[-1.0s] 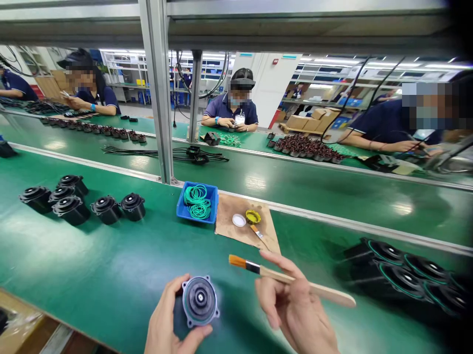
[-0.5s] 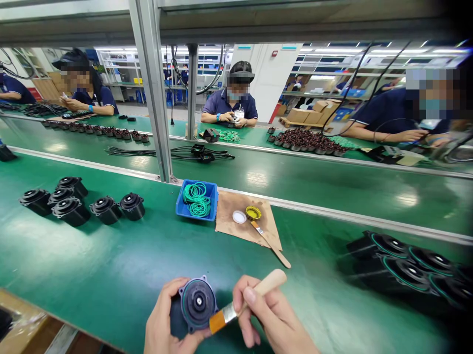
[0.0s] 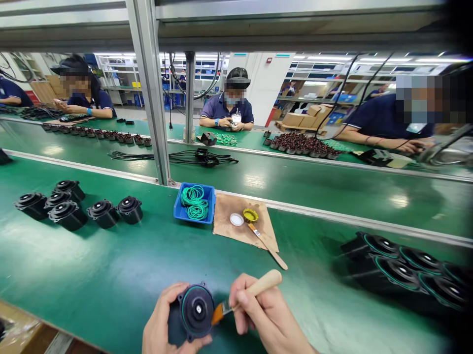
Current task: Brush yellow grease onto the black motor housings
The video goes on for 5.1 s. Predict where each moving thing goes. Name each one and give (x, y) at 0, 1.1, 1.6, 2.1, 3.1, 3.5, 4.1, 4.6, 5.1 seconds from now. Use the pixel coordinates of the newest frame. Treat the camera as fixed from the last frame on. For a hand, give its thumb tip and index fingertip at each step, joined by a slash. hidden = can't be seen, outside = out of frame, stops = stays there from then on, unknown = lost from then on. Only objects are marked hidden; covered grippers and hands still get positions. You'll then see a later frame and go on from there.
wooden-handled brush: (248, 294) (263, 308) outside (296, 301) (338, 243) (384, 213) (195, 184) (204, 176) (202, 174)
black motor housing: (197, 310) (204, 320) (202, 318) (200, 318) (318, 251) (337, 241) (342, 245) stops
black motor housing: (129, 208) (129, 208) (129, 208) (129, 208) (129, 208) (129, 208) (152, 244) (180, 284) (185, 292)
left hand: (206, 332)/(184, 291) (193, 329)/(202, 313) (190, 330)/(202, 309) (199, 324)/(192, 297) unknown
right hand: (236, 286)/(231, 316) (243, 301)/(235, 316) outside unknown

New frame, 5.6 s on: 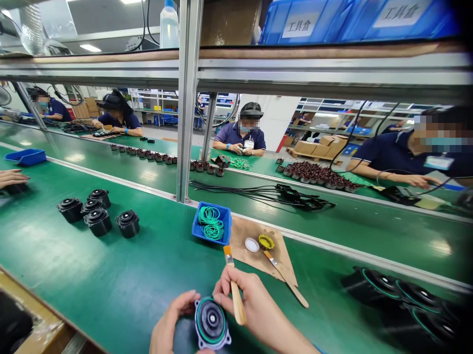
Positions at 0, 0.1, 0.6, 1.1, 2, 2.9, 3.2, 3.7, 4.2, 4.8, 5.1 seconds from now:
wooden-handled brush: (234, 285) (242, 288) (254, 322) (242, 312) (258, 353) (298, 236) (295, 237) (290, 241) (289, 251) (298, 242) (297, 245)
left hand: (208, 352)/(192, 295) outside/(196, 298) outside/(204, 323) (214, 340)/(206, 297) (207, 335)/(208, 346) (212, 338)/(199, 299) (215, 337)/(199, 300) stops
right hand: (215, 295)/(229, 298) (218, 297)/(234, 302) (227, 349)/(234, 348) outside/(227, 320) outside (286, 225)/(283, 237) (285, 227)/(283, 238) (280, 239)/(278, 244) (282, 253)/(278, 253) (290, 232)/(285, 241) (292, 234)/(289, 243)

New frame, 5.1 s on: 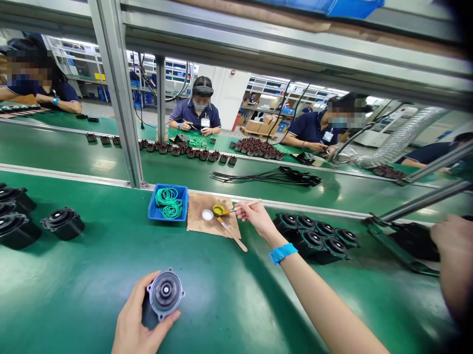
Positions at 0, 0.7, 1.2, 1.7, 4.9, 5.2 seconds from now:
wooden-handled brush: (240, 207) (233, 215) (201, 266) (196, 253) hidden (254, 229)
black motor housing: (165, 293) (166, 293) (167, 294) (170, 300) hidden (281, 238)
black motor housing: (64, 224) (64, 224) (64, 224) (64, 224) (64, 224) (77, 228)
left hand: (173, 302)/(158, 277) (169, 307)/(157, 279) (170, 309)/(159, 281) (172, 315)/(163, 281) (54, 249)/(50, 212) (79, 238)/(83, 215)
right hand: (237, 200)/(235, 207) (233, 211)/(228, 216) (196, 254)/(197, 271) (189, 246)/(189, 261) unknown

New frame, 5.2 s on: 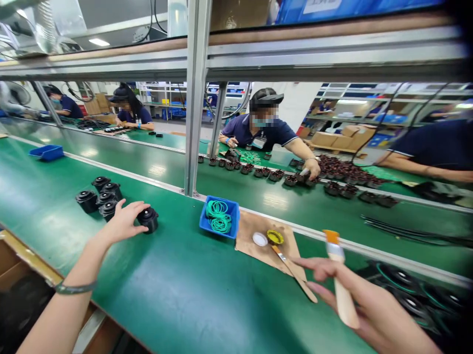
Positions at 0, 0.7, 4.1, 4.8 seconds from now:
wooden-handled brush: (340, 277) (221, 205) hidden (290, 311)
black motor housing: (148, 219) (217, 305) hidden (225, 312)
left hand: (147, 228)/(151, 210) (221, 345)/(211, 280) unknown
right hand: (312, 276)/(310, 278) (213, 216)/(217, 213) (338, 314)/(283, 274) (290, 296)/(276, 314)

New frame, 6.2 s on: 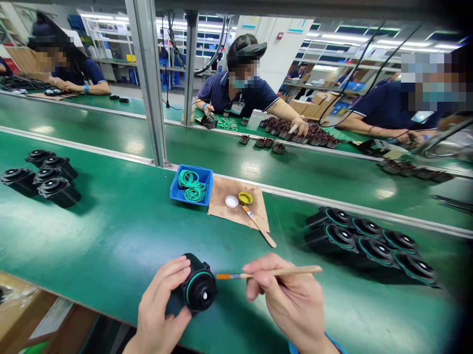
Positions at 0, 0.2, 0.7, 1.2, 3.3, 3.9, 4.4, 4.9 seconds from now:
wooden-handled brush: (268, 272) (261, 272) (259, 285) (218, 313) (249, 244) (212, 196) (194, 173) (210, 169)
black motor housing: (196, 285) (195, 283) (198, 280) (198, 277) (303, 216) stops
black motor housing: (60, 192) (60, 192) (60, 192) (60, 192) (60, 192) (60, 192) (105, 242) (128, 257)
black motor housing: (20, 181) (20, 181) (20, 181) (20, 181) (20, 181) (32, 191) (64, 205) (110, 226)
black motor housing: (47, 177) (47, 177) (47, 177) (47, 177) (47, 177) (55, 185) (119, 217) (139, 226)
black motor housing: (59, 167) (59, 167) (59, 167) (59, 167) (59, 167) (58, 173) (118, 197) (136, 202)
black motor housing: (40, 158) (40, 158) (40, 158) (40, 158) (40, 158) (73, 174) (100, 187) (115, 197)
green rubber O-ring: (200, 290) (200, 291) (205, 290) (205, 277) (308, 211) stops
left hand: (184, 288)/(190, 274) (183, 290)/(192, 278) (181, 289)/(201, 280) (190, 289)/(198, 269) (143, 258)/(141, 233) (56, 157)/(54, 156) (123, 189)/(120, 189) (133, 269)/(113, 244)
right hand: (251, 268)/(241, 280) (247, 263)/(240, 292) (239, 279)/(232, 296) (231, 346)/(222, 350) (229, 257)/(244, 262) unknown

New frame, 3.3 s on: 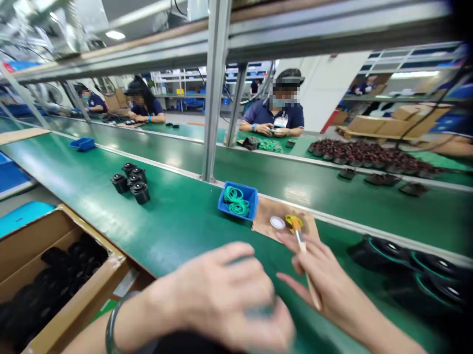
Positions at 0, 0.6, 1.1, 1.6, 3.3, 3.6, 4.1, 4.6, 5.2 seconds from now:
wooden-handled brush: (305, 261) (262, 211) (242, 188) (261, 186) (299, 289) (335, 272) (295, 282) (299, 273) (314, 282)
black motor housing: (140, 193) (140, 193) (168, 231) (189, 246) (244, 284) (243, 288) (242, 285) (244, 294) (249, 295)
black motor housing: (120, 183) (123, 188) (144, 200) (176, 220) stops
black motor housing: (135, 181) (135, 186) (176, 217) (196, 225) stops
black motor housing: (139, 174) (137, 177) (176, 200) (194, 206) stops
black motor housing: (129, 169) (148, 180) (165, 191) (178, 200) stops
green rubber O-ring: hidden hidden hidden (243, 186) (245, 279) (244, 285) (244, 283) (247, 291) (256, 300)
left hand: (199, 251)/(197, 231) (139, 167)/(137, 166) (182, 195)/(178, 194) (192, 257)/(179, 233) (233, 290)/(233, 284) (249, 303)/(235, 265) (255, 298)/(236, 267) (256, 309)/(237, 270) (243, 297)/(247, 282)

